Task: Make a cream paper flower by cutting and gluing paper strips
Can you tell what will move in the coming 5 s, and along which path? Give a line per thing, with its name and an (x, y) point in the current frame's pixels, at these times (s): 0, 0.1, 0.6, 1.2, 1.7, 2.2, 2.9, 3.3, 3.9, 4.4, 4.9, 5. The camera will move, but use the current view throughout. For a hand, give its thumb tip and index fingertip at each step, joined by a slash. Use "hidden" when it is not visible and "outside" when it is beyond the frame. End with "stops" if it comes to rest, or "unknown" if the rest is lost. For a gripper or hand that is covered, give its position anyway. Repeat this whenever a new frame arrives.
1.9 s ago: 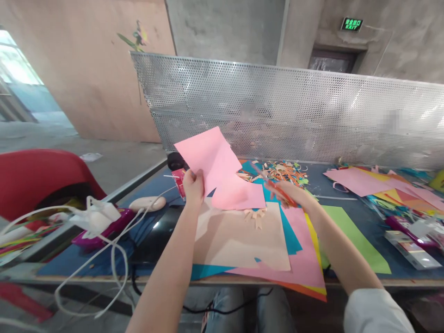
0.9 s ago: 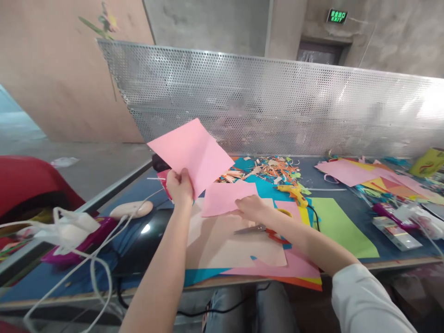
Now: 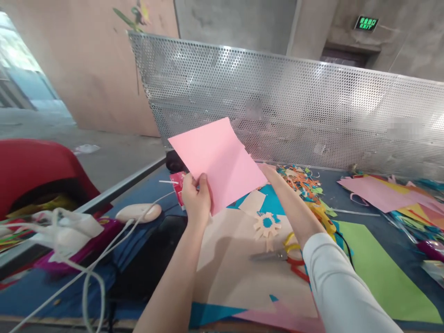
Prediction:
large pink paper sheet: (219, 164) (220, 164) (263, 183) (258, 184) (248, 176) (255, 174) (258, 173) (236, 163) stops
red and yellow scissors: (286, 255) (286, 255) (286, 255) (287, 254) (297, 230) (302, 208) (309, 218) (304, 216) stops
left hand: (205, 174)/(205, 177) (206, 175)/(206, 178) (247, 188)/(244, 188) (250, 194)/(245, 194) (242, 189)/(238, 190) (249, 192)/(242, 190) (250, 193)/(244, 191) (234, 185)/(229, 184) stops

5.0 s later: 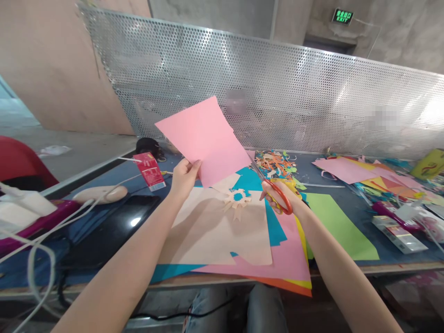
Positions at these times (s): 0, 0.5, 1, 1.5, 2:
large pink paper sheet: (203, 140) (210, 143) (219, 157) (222, 154) (225, 161)
left hand: (202, 161)/(199, 163) (204, 162)/(202, 163) (206, 163)/(205, 162) (210, 165)/(207, 165) (211, 166)/(209, 165)

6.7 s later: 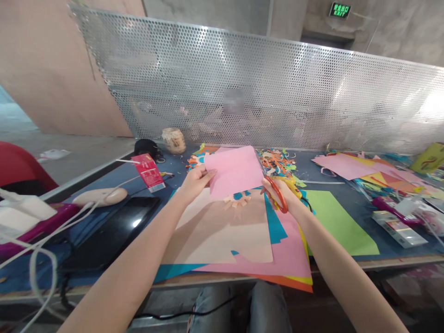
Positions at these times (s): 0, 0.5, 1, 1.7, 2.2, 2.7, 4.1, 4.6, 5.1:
large pink paper sheet: (234, 171) (236, 171) (234, 167) (234, 168) (234, 170) (234, 171) (228, 174) (225, 165) (229, 167)
left hand: (220, 171)/(219, 169) (222, 173)/(221, 171) (217, 170)/(216, 168) (219, 172)/(219, 170) (219, 172)/(219, 170) (220, 173)/(219, 171) (215, 169)/(212, 161) stops

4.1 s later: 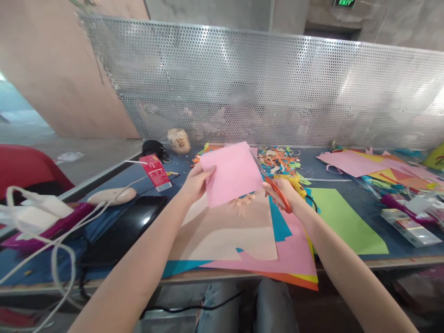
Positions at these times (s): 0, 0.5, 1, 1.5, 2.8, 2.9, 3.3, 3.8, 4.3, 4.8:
large pink paper sheet: (232, 173) (229, 164) (232, 166) (234, 167) (235, 170) (235, 170) (237, 172) (237, 171) (239, 173) (240, 176)
left hand: (218, 168)/(216, 160) (220, 170)/(214, 160) (223, 171)/(217, 159) (225, 171)/(219, 160) (227, 173)/(221, 161) (227, 173)/(221, 162) (228, 176)/(222, 163) (227, 175)/(223, 163) (230, 179)/(225, 165) (231, 180)/(226, 168)
right hand: (256, 184)/(268, 194) (259, 181)/(265, 196) (261, 177)/(269, 191) (259, 178)/(269, 192) (262, 175)/(269, 192) (262, 175)/(269, 192) (265, 172)/(268, 192) stops

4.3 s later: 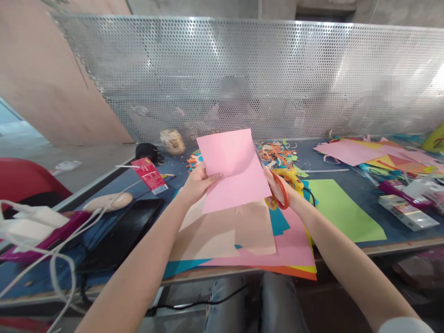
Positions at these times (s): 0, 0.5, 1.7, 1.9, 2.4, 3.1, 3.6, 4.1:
large pink paper sheet: (234, 170) (234, 173) (236, 181) (235, 181) (217, 183) (223, 195) stops
red and yellow scissors: (273, 181) (273, 181) (274, 177) (275, 176) (288, 163) (282, 167) (282, 168) (293, 164)
left hand: (224, 176)/(219, 163) (226, 178)/(220, 165) (228, 183)/(226, 169) (227, 183)/(226, 170) (207, 175)/(204, 173) (258, 186)/(258, 169) (257, 180)/(253, 171) (260, 144)/(254, 138)
right hand: (259, 166)/(267, 189) (259, 166)/(266, 187) (265, 162)/(270, 185) (267, 162)/(269, 183) (291, 147)/(280, 170) (272, 165)/(280, 175) (272, 164)/(282, 175) (286, 157)/(283, 168)

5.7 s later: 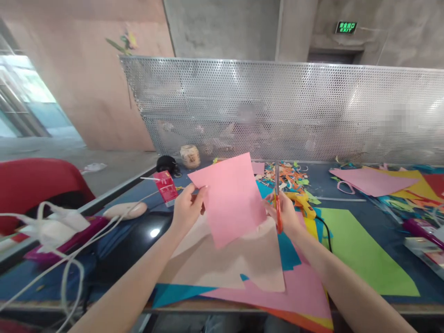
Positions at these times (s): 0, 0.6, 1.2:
large pink paper sheet: (231, 197) (243, 179) (238, 176)
left hand: (207, 187)/(207, 190) (229, 181)/(226, 179) (238, 192)/(235, 191)

